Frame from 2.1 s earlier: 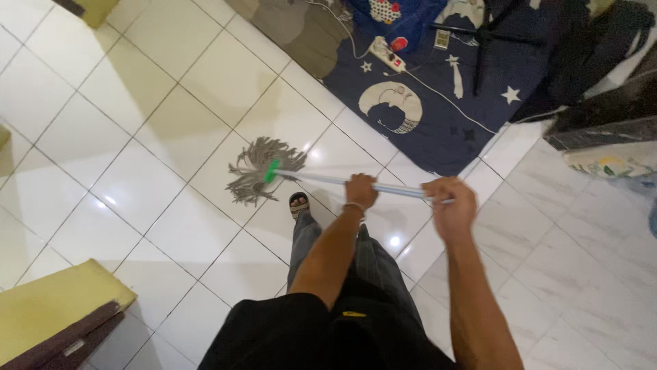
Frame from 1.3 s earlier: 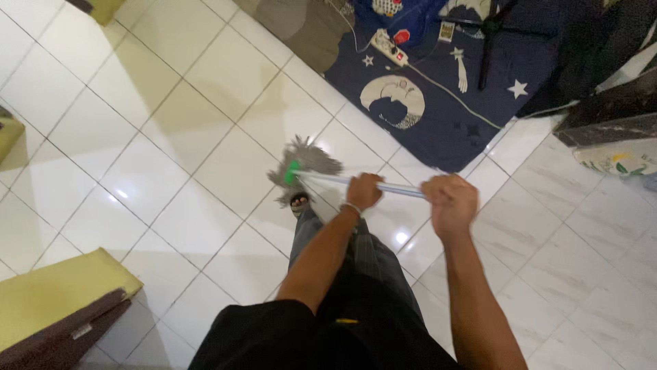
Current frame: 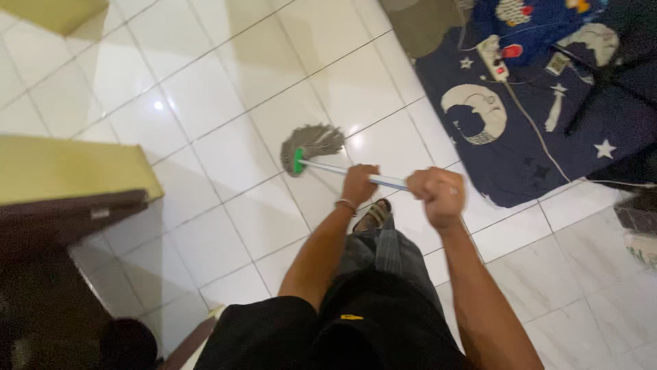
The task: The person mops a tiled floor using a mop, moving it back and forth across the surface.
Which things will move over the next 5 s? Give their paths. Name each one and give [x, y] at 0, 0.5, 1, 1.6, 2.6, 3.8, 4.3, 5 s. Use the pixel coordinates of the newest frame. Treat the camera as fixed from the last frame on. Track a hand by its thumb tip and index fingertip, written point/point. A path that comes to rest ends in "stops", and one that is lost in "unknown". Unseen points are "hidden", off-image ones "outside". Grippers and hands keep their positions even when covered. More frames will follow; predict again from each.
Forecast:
string mop with green head clamp and pale handle: [337, 170] [314, 167] [338, 173] [326, 197] [332, 227] [230, 272] [202, 273] [155, 312]
left hand: [379, 174]/[377, 178] [366, 176]/[367, 172] [388, 182]/[383, 185] [375, 203]/[376, 193] [380, 226]/[379, 222] [292, 242]/[290, 237] [265, 238]/[268, 246] [199, 258]/[206, 262]
right hand: [432, 182]/[432, 200] [406, 177]/[404, 194] [408, 203]/[410, 216] [420, 210]/[418, 228] [436, 234]/[435, 249] [282, 260]/[285, 274] [212, 318]/[228, 323] [157, 314]/[162, 319]

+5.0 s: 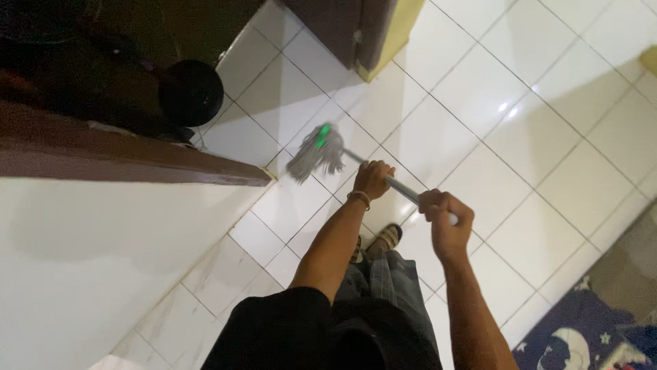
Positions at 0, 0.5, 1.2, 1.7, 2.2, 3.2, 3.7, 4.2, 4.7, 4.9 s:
string mop with green head clamp and pale handle: [355, 157] [333, 164] [373, 127] [297, 174] [305, 132] [195, 162] [212, 131] [257, 175] [349, 102] [341, 109]
left hand: [394, 169]/[386, 175] [380, 170]/[369, 170] [413, 139]/[406, 144] [349, 175]/[346, 176] [357, 142]/[353, 151] [251, 148]/[254, 154] [272, 131]/[272, 138] [309, 158]/[311, 161] [390, 125]/[380, 131] [385, 126]/[376, 134]
right hand: [435, 206]/[441, 219] [415, 161]/[414, 179] [441, 150]/[444, 166] [381, 178]/[379, 184] [365, 161]/[368, 177] [218, 110]/[230, 132] [252, 124]/[256, 146] [311, 117]/[316, 132] [377, 147]/[377, 159] [385, 139]/[388, 151]

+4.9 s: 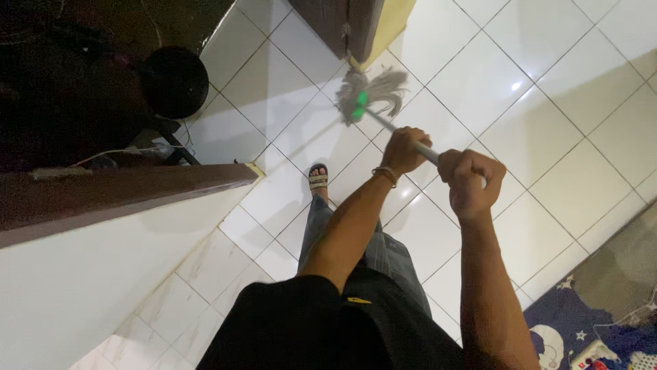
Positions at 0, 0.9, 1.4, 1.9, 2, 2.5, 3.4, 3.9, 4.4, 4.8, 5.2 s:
string mop with green head clamp and pale handle: [390, 126] [410, 141] [328, 189] [361, 173] [381, 164] [353, 174] [366, 169] [328, 195] [435, 205] [365, 187] [363, 192]
left hand: [430, 141]/[419, 148] [439, 162]/[428, 164] [374, 193]/[367, 194] [397, 188]/[392, 192] [408, 188]/[404, 189] [389, 189]/[387, 191] [396, 187]/[389, 191] [363, 218]/[363, 216] [460, 232]/[441, 234] [389, 206]/[381, 212] [398, 222]/[395, 224]
right hand: [461, 169]/[464, 182] [473, 192]/[470, 213] [424, 181]/[424, 197] [444, 203]/[438, 217] [437, 208]/[427, 222] [432, 196]/[431, 215] [434, 208]/[436, 222] [424, 230]/[410, 234] [485, 271]/[482, 284] [431, 231]/[428, 243] [460, 246]/[449, 253]

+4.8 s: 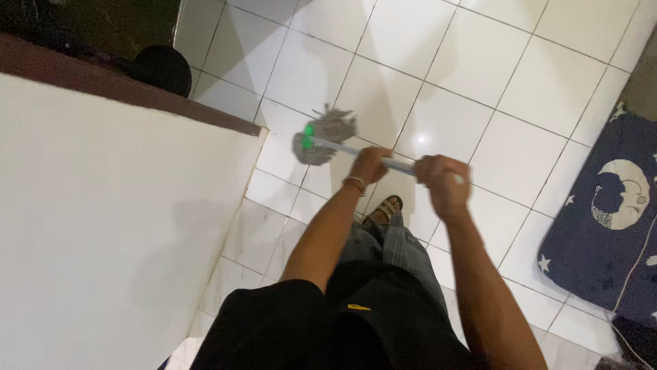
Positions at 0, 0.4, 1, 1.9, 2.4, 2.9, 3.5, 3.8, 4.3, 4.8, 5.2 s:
string mop with green head clamp and pale handle: [352, 150] [355, 155] [304, 182] [278, 168] [278, 176] [290, 164] [325, 138] [332, 143] [325, 164] [293, 99] [353, 122]
left hand: [390, 154]/[385, 164] [407, 166]/[404, 169] [350, 176]/[350, 176] [329, 153]/[329, 157] [327, 157]/[330, 162] [340, 145]/[342, 151] [374, 127]/[369, 139] [377, 136]/[370, 152] [368, 154]/[365, 168] [336, 113]/[331, 114] [403, 136]/[391, 150]
right hand: [432, 169]/[433, 183] [470, 171]/[460, 183] [394, 151]/[388, 171] [353, 138]/[358, 159] [349, 137]/[354, 161] [362, 121]/[371, 144] [402, 138]/[405, 162] [414, 147]/[418, 163] [420, 143]/[422, 158] [354, 131]/[348, 138] [433, 134]/[426, 152]

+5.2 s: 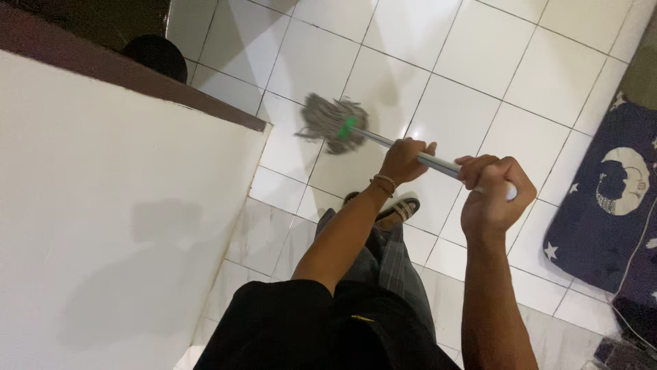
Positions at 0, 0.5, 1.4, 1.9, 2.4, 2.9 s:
string mop with green head clamp and pale handle: [384, 141] [356, 188] [409, 179] [419, 182] [518, 223] [528, 225]
left hand: [433, 151]/[419, 165] [401, 176]/[394, 190] [444, 182]/[428, 191] [441, 195]/[431, 199] [535, 240]/[526, 239] [524, 247]/[522, 243]
right hand: [489, 170]/[478, 188] [461, 171]/[459, 183] [519, 209]/[517, 228] [510, 228]/[500, 242] outside/[637, 313] [636, 310]/[621, 324]

